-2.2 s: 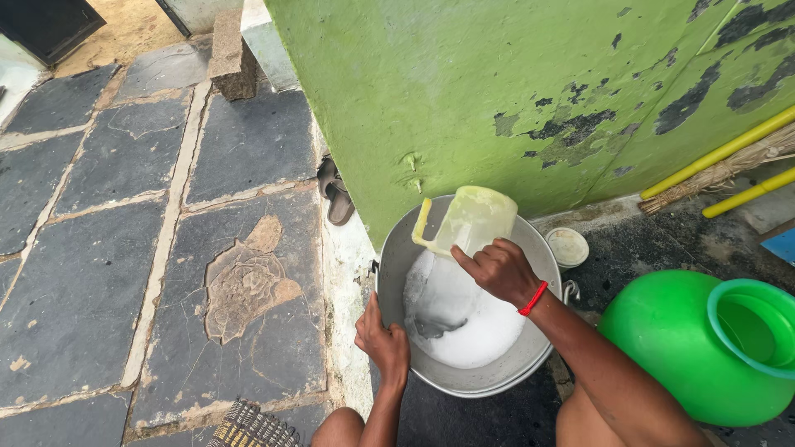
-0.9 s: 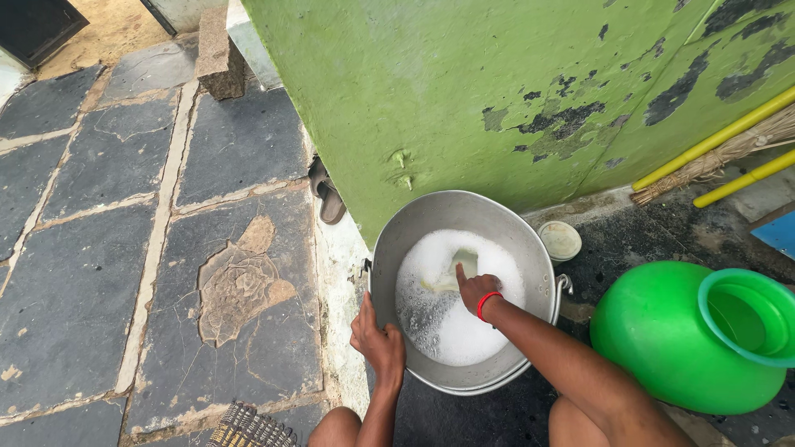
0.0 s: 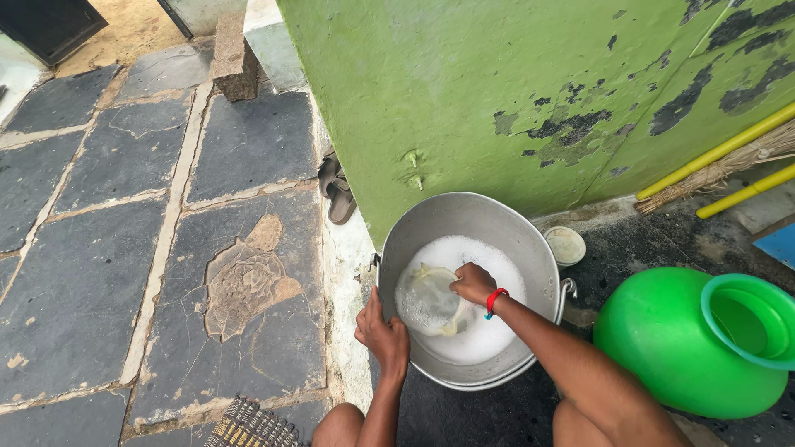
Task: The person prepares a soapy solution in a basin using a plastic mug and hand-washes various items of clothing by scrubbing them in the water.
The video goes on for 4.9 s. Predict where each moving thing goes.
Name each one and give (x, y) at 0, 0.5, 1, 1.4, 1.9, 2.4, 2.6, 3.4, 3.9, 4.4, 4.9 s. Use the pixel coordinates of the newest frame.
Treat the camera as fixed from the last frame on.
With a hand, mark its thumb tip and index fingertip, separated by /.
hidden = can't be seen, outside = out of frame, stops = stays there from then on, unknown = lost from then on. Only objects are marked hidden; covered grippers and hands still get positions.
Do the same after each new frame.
translucent yellow plastic mug: (436, 299) (470, 248) (480, 201) (456, 260) (464, 263) (452, 298) (450, 312) (469, 246) (466, 220) (458, 253) (458, 290)
right hand: (456, 289)/(466, 289) (467, 265)/(457, 251) (490, 237)/(480, 232) (468, 266)/(462, 264) (469, 283)/(453, 268) (479, 307)/(471, 301) (465, 307)/(462, 305) (472, 273)/(451, 260) (470, 260)/(449, 255) (468, 277)/(454, 257) (482, 301)/(473, 288)

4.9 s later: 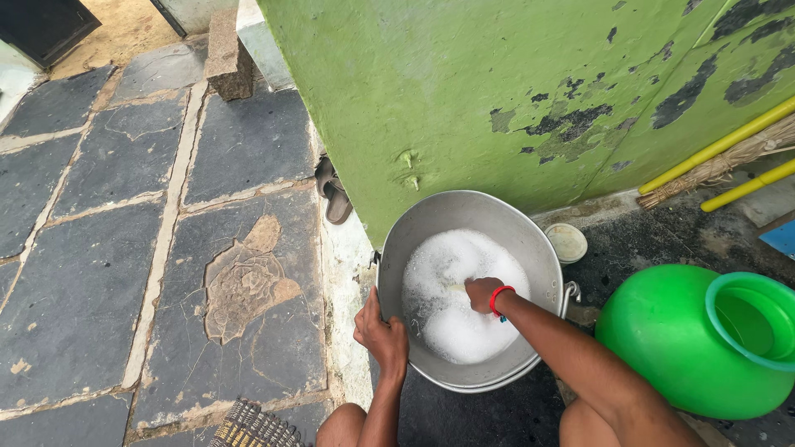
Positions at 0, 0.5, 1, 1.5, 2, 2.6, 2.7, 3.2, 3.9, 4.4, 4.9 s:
translucent yellow plastic mug: (457, 288) (444, 316) (475, 259) (498, 199) (489, 204) (480, 209) (475, 210) (457, 224) (443, 237) (456, 270) (453, 254)
right hand: (481, 298)/(472, 285) (460, 307)/(454, 287) (473, 269)/(460, 256) (501, 240)/(478, 231) (494, 242)/(473, 236) (487, 246)/(468, 240) (482, 249)/(465, 242) (473, 263)/(456, 256) (472, 256)/(463, 252) (466, 262)/(455, 256) (468, 274)/(464, 235)

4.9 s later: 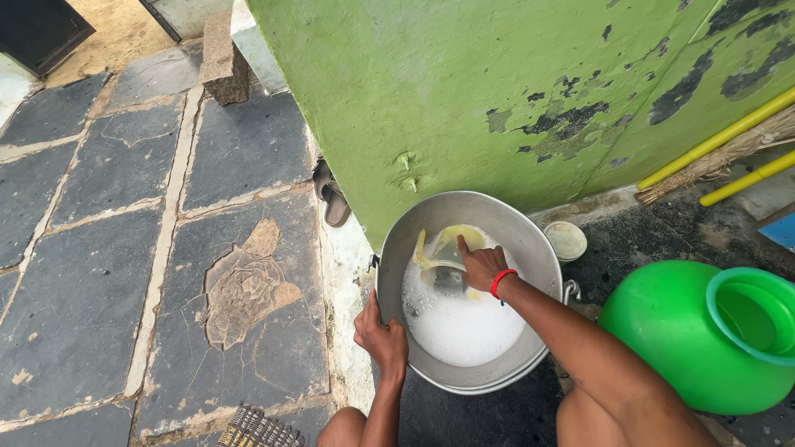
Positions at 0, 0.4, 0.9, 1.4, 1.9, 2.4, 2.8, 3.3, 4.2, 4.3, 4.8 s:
translucent yellow plastic mug: (453, 256) (448, 260) (433, 281) (440, 279) (447, 282) (443, 287) (443, 287) (445, 285) (459, 275) (466, 275) (454, 250)
right hand: (468, 276)/(464, 237) (472, 293)/(480, 267) (476, 287)/(458, 259) (477, 297)/(462, 250) (482, 310)/(462, 251) (455, 298)/(447, 257) (468, 310)/(460, 273) (455, 303)/(421, 297) (455, 301)/(434, 294) (451, 299)/(433, 291) (439, 290)/(419, 283)

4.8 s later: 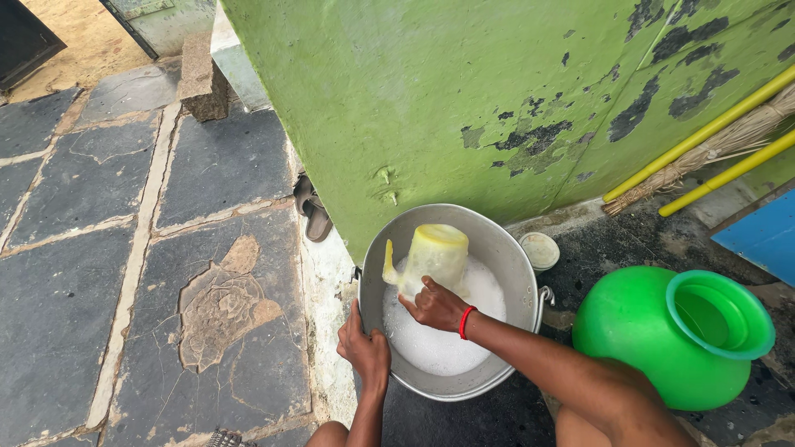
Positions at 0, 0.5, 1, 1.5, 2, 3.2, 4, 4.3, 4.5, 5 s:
translucent yellow plastic mug: (434, 261) (439, 267) (446, 274) (438, 287) (439, 294) (446, 271) (437, 311) (430, 307) (445, 288) (462, 209)
right hand: (421, 300)/(401, 294) (435, 291)/(412, 277) (446, 301)/(427, 281) (442, 311)/(438, 288) (440, 283)/(429, 265) (442, 294)/(427, 286) (447, 304)/(444, 286) (444, 294)/(427, 274) (447, 283)/(424, 263) (450, 248)/(419, 235)

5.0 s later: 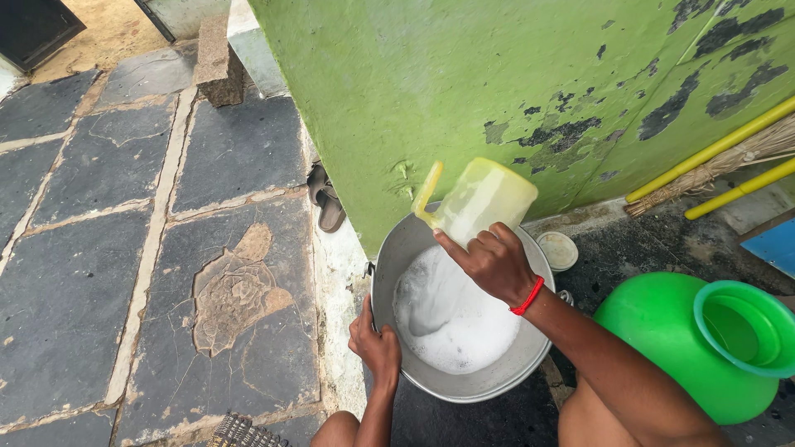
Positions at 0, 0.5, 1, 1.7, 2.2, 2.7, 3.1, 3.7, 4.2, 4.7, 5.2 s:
translucent yellow plastic mug: (483, 206) (457, 251) (468, 284) (442, 315) (430, 298) (473, 214) (446, 225) (464, 273) (445, 306) (429, 299) (455, 243)
right hand: (468, 246)/(437, 231) (448, 276)/(423, 273) (448, 301)/(434, 286) (444, 303)/(429, 280) (447, 281)/(426, 261) (461, 244)/(437, 232) (446, 261)/(421, 257) (455, 292)/(436, 285) (447, 310)/(445, 306) (436, 287)/(418, 263) (443, 273)/(421, 262)

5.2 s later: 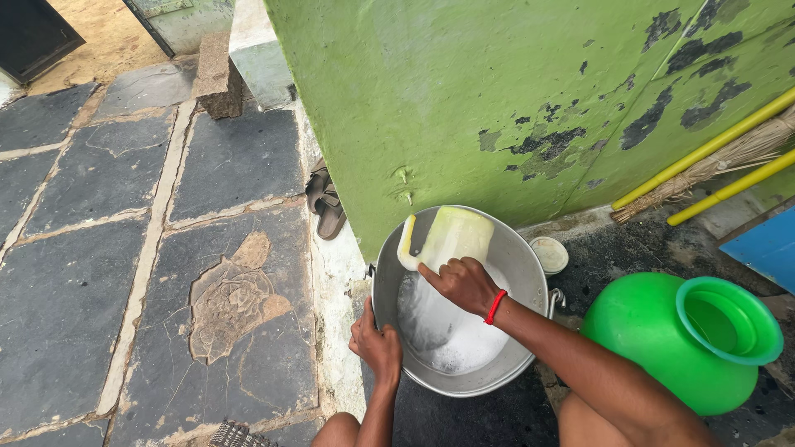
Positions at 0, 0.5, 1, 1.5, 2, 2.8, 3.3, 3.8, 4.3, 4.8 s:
translucent yellow plastic mug: (455, 245) (455, 259) (475, 310) (466, 310) (439, 290) (461, 322) (456, 322) (461, 303) (439, 286) (450, 282)
right hand: (444, 274)/(422, 263) (445, 297)/(426, 288) (435, 336)/(426, 318) (434, 326)/(432, 323) (467, 308)/(467, 306) (460, 299)/(465, 292) (448, 322)/(449, 295) (440, 327)/(422, 293) (427, 331)/(406, 308) (458, 326)/(429, 303)

